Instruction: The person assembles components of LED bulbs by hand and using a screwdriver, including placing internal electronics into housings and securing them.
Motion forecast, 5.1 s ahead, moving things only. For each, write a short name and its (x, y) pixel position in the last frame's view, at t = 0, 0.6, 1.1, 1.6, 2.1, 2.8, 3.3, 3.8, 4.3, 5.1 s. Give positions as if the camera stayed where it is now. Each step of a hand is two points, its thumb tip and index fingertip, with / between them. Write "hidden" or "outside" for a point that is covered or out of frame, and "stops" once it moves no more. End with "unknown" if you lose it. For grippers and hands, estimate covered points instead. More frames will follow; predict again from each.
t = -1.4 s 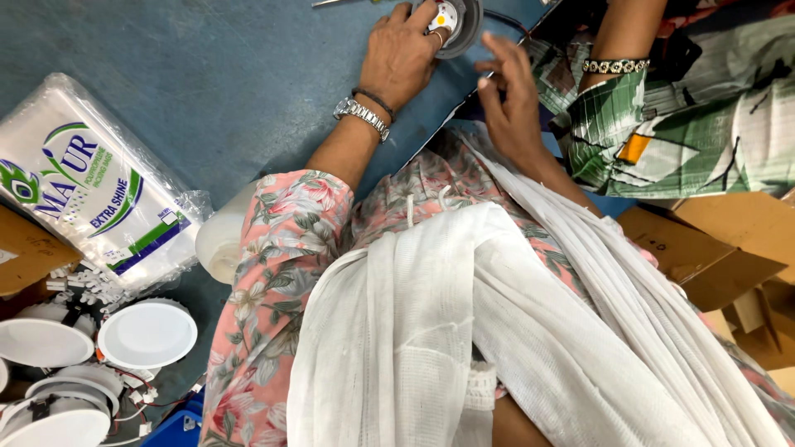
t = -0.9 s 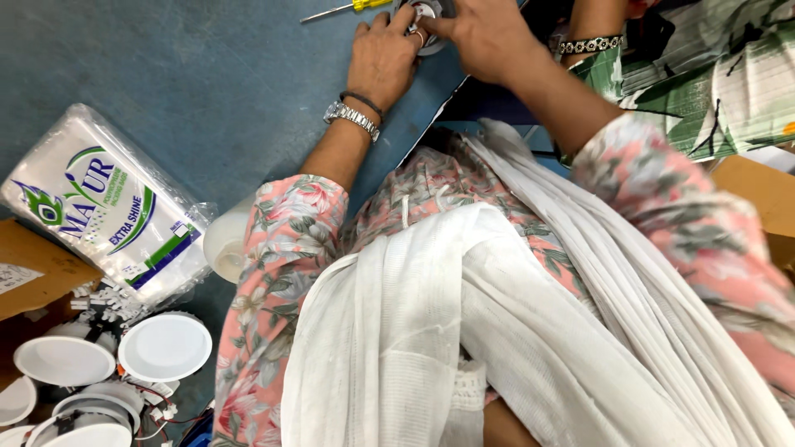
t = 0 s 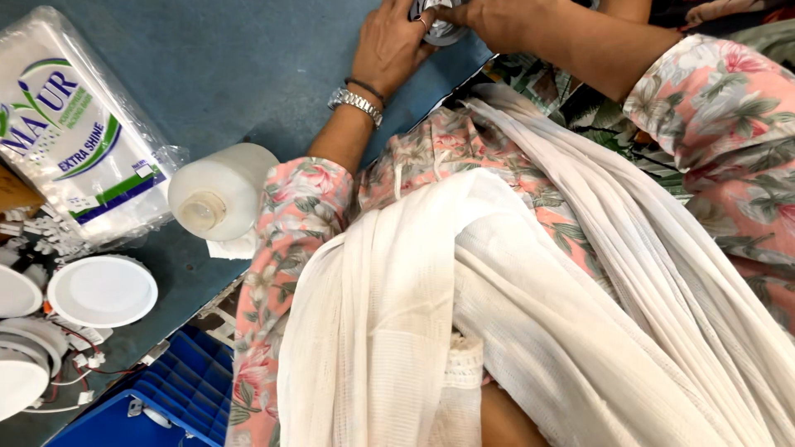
round grey lamp housing with white LED board: (442, 17) (443, 24) (444, 17) (446, 13) (452, 4) outside outside outside outside outside
left hand: (432, 46)/(428, 17) (433, 53)/(431, 26) (431, 57)/outside (428, 60)/outside (433, 56)/outside (401, 75)/(378, 41) (395, 81)/(377, 49) stops
right hand: (479, 15)/(435, 8) (472, 27)/(435, 18) (456, 19)/(475, 17) (465, 14)/(452, 10) (466, 10)/(453, 8) (470, 37)/outside (475, 27)/outside outside outside outside

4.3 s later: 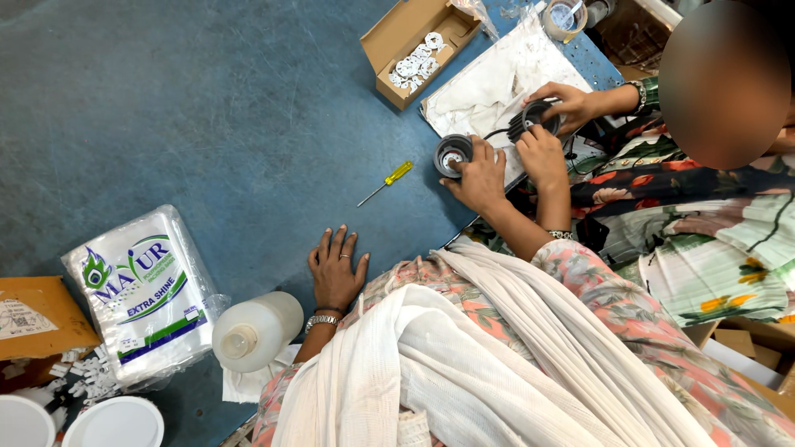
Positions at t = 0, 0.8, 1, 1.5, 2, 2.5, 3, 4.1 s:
round grey lamp housing with white LED board: (455, 156) (458, 158) (457, 157) (468, 161) (472, 159) stops
left hand: (365, 256)/(353, 235) (367, 257)/(355, 235) (367, 258)/(355, 237) (355, 295)/(341, 268) (360, 295)/(347, 271) (363, 296)/(350, 270) (366, 297)/(344, 256) (375, 296)/(345, 261)
right hand: (443, 186)/(450, 166) (450, 189)/(453, 168) (451, 190)/(454, 168) (459, 196)/(461, 173) (458, 193)/(467, 171) stops

